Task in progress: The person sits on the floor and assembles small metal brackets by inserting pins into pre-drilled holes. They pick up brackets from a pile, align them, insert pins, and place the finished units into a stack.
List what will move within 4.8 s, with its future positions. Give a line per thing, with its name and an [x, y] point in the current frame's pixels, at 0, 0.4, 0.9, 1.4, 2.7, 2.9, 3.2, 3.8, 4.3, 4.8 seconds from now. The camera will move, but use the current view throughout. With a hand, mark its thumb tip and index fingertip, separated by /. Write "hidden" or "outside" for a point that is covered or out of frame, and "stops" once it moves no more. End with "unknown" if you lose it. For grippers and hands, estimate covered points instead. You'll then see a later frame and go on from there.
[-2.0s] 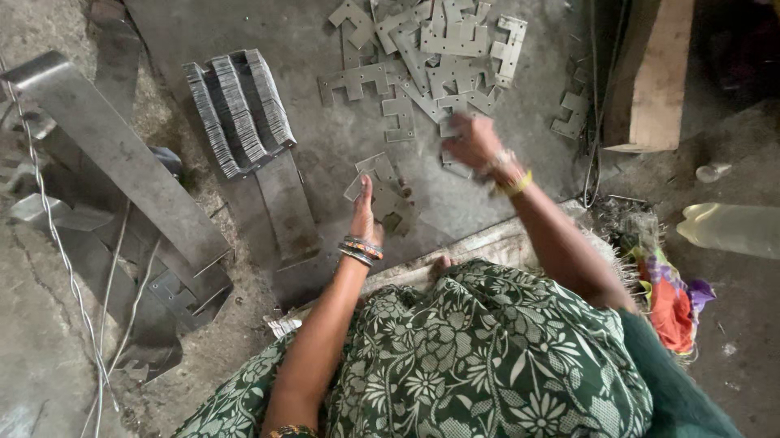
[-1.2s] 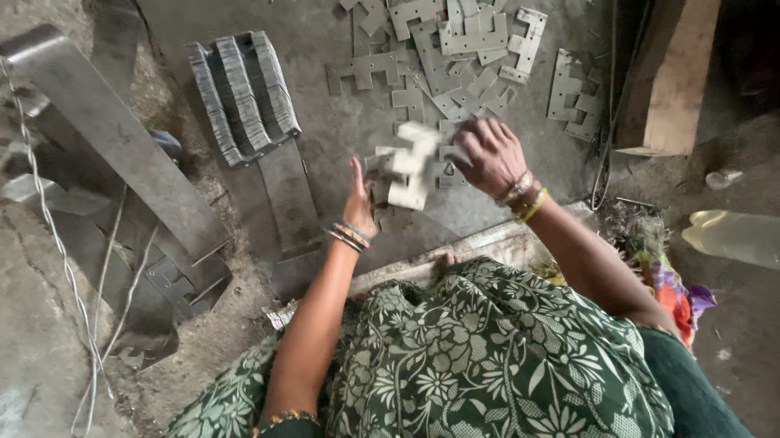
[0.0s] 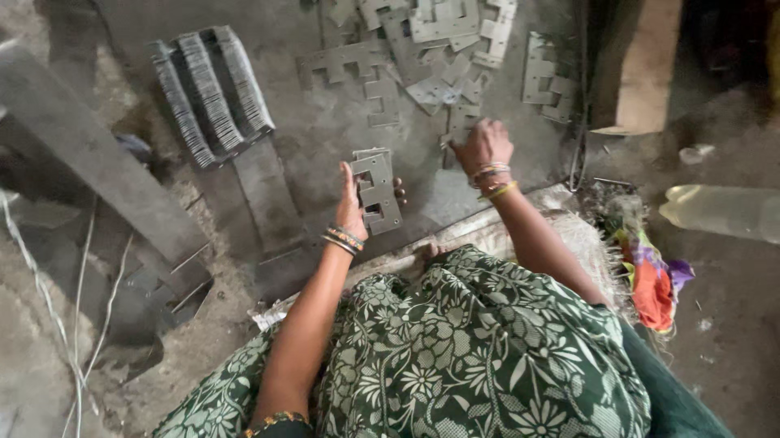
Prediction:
thick bundle of E-shaped metal plates: [377, 191] [373, 191] [369, 194] [374, 188] [369, 191] [363, 196] [353, 207] [361, 196] stops
E-shaped metal plate: [539, 68] [539, 68] [536, 62] [469, 135] hidden hidden hidden hidden hidden hidden
E-shaped metal plate: [561, 99] [561, 99] [558, 90] [504, 144] hidden hidden hidden hidden hidden hidden
left hand: [340, 164]/[386, 168] [336, 173]/[367, 169] [362, 184]/[358, 175] [372, 181]/[381, 166] [357, 174]/[366, 168] [350, 184]/[366, 179] [335, 192]/[356, 190] [347, 180]/[366, 181] [355, 182]/[367, 177] [362, 186]/[369, 179]
right hand: [448, 145]/[482, 132] [440, 148]/[450, 138] [503, 104]/[523, 75] [494, 141]/[525, 119] [433, 134]/[441, 108] [444, 89]/[451, 59] [455, 58]/[443, 8] [453, 117]/[447, 91] [446, 116]/[449, 108] [449, 118]/[465, 98]

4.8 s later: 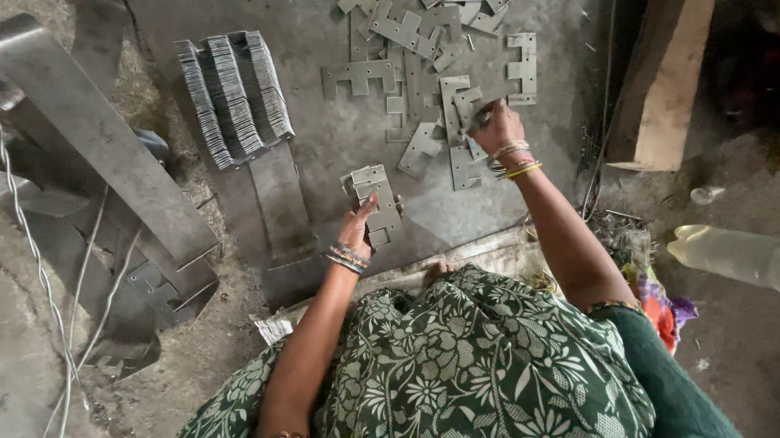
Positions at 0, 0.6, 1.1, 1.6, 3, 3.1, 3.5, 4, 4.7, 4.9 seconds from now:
E-shaped metal plate: [466, 168] [466, 168] [466, 168] [466, 168] [466, 168] [466, 168] [454, 155] [374, 218] hidden hidden
E-shaped metal plate: [397, 117] [397, 117] [397, 117] [397, 117] [397, 117] [397, 117] [397, 117] [405, 108] [430, 153] [430, 153]
left hand: [374, 198]/[381, 191] [371, 194]/[377, 187] [352, 196]/[367, 196] [322, 194]/[328, 189] [352, 191]/[376, 187] [342, 190]/[362, 183] [360, 192]/[388, 191] [351, 193]/[357, 190] [358, 199]/[378, 188] [352, 191]/[381, 188]
right hand: [465, 137]/[483, 118] [454, 143]/[457, 134] [415, 120]/[444, 86] [418, 150]/[437, 127] [443, 159]/[455, 140] [454, 152]/[477, 134] [456, 165]/[460, 144] [428, 153]/[412, 127] [449, 163]/[458, 144] [435, 169]/[431, 146]

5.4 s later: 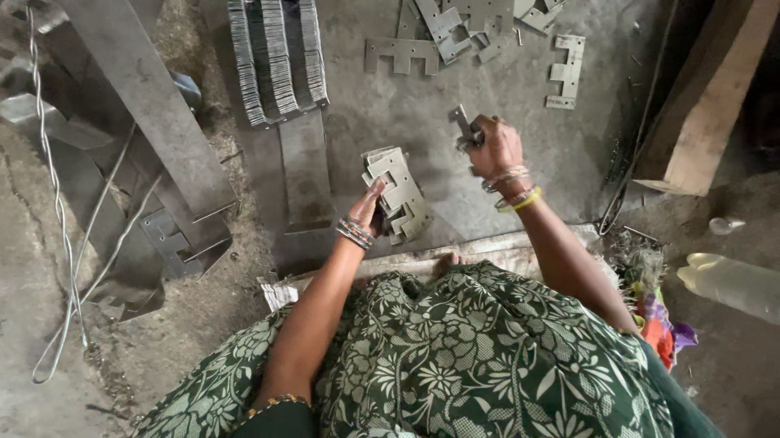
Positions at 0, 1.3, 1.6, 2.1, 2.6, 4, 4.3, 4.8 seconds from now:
thick bundle of E-shaped metal plates: [396, 193] [421, 188] [435, 190] [444, 187] [401, 178] [279, 133] stops
long bent wire tool: [641, 134] [641, 134] [641, 134] [641, 134] [641, 134] [679, 106] [685, 110] [713, 18]
left hand: [383, 173]/[397, 168] [384, 167]/[394, 145] [419, 209]/[424, 168] [422, 181]/[426, 168] [407, 187]/[392, 173] [292, 150]/[269, 91] [285, 153]/[244, 86] [371, 161]/[361, 112]
right hand: [459, 146]/[472, 127] [430, 208]/[448, 164] [433, 203]/[450, 163] [460, 205]/[482, 167] [579, 184]/[616, 172] [594, 179]/[623, 178] [591, 170]/[613, 170] [586, 99]/[598, 90]

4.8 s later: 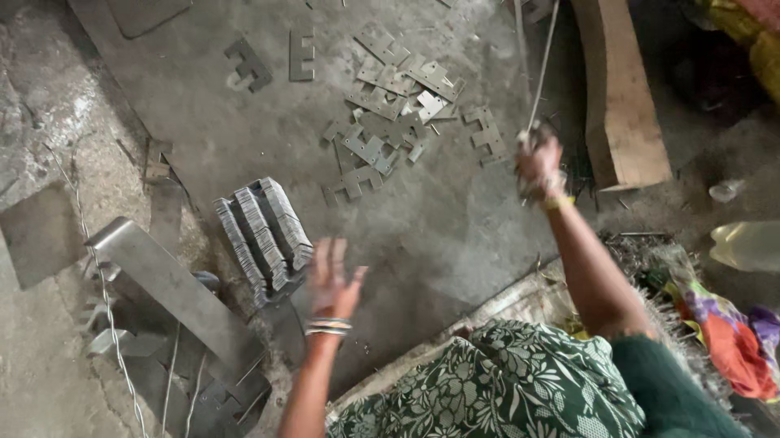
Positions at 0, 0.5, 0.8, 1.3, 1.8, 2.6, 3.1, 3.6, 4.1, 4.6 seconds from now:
long bent wire tool: [534, 79] outside outside outside outside outside [290, 10] [380, 110] [390, 125] [347, 278]
left hand: [366, 270]/[338, 238] [401, 187]/[363, 160] [403, 191]/[365, 167] [414, 198]/[375, 175] [418, 198]/[378, 174] [419, 193]/[379, 168] [411, 188]/[370, 161] [429, 266]/[394, 233] [444, 271]/[416, 238] [462, 273]/[439, 240]
right hand: [522, 142]/[530, 130] [491, 74]/[505, 61] outside outside [351, 56]/[359, 40] [428, 30]/[430, 12] [432, 109]/[431, 92] [518, 139]/[517, 121] [476, 117]/[483, 106] [500, 197]/[499, 170]

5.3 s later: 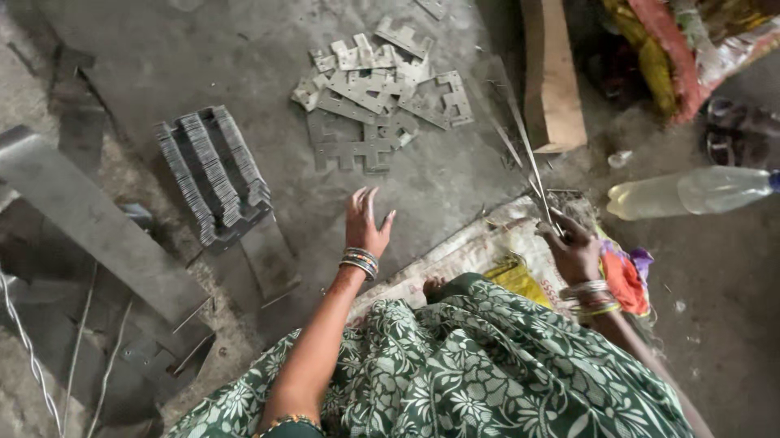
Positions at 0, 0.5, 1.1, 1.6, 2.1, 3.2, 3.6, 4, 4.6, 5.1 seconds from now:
long bent wire tool: [520, 152] [518, 131] [477, 103] [432, 88] [483, 118] [469, 21] [447, 121] [435, 131] [435, 131] [464, 108]
E-shaped metal plate: hidden hidden [513, 171] [513, 171] [513, 171] [513, 171] [513, 171] [508, 168] [431, 184] [346, 226]
left hand: [392, 213]/[375, 188] [375, 221]/[356, 198] [371, 226]/[354, 204] [356, 234]/[337, 214] [356, 237]/[339, 210] [358, 255]/[332, 214] [357, 249]/[335, 209] [355, 254]/[336, 221] [340, 206]/[361, 215] [328, 213]/[341, 210]
right hand: [545, 215]/[553, 195] [507, 201]/[522, 187] [460, 161]/[474, 138] [436, 152]/[443, 130] [465, 180]/[476, 167] [454, 70]/[460, 59] [452, 203]/[466, 175] [483, 195]/[501, 188] [447, 185]/[441, 175] [452, 163]/[466, 153]

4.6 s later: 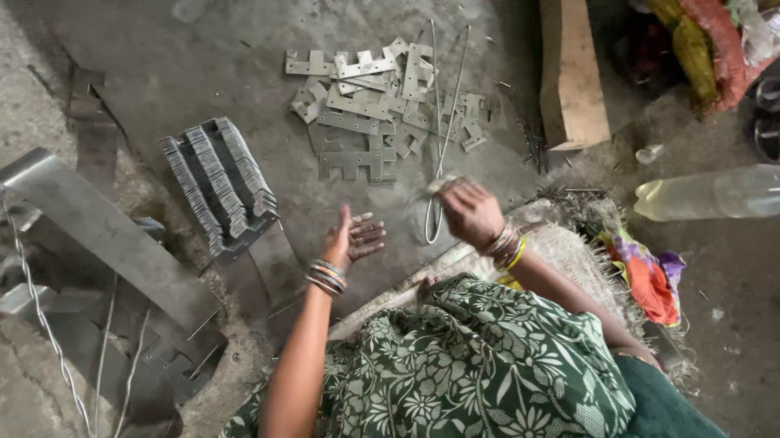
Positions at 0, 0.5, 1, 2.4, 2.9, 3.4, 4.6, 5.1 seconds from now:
long bent wire tool: [445, 128] [471, 109] [512, 96] stops
thin bundle of E-shaped metal plates: hidden [349, 235] [362, 225] [377, 228] [376, 223] [362, 225] [341, 238] [357, 238]
E-shaped metal plate: [436, 189] [349, 234] [360, 219] hidden hidden hidden hidden hidden
E-shaped metal plate: hidden hidden hidden [460, 118] [460, 118] [428, 146] hidden hidden
left hand: [347, 210]/[370, 218] [335, 218]/[350, 214] [341, 210]/[367, 205] [356, 205]/[380, 205] [347, 198]/[380, 197] [327, 206]/[367, 201] [297, 230]/[336, 216] [313, 221]/[352, 213]
right hand: [456, 186]/[450, 176] [462, 162]/[477, 151] [484, 121]/[476, 92] [433, 175]/[422, 148] [434, 161]/[441, 135] [429, 156]/[431, 137] [380, 143]/[369, 123] [397, 184]/[380, 176]

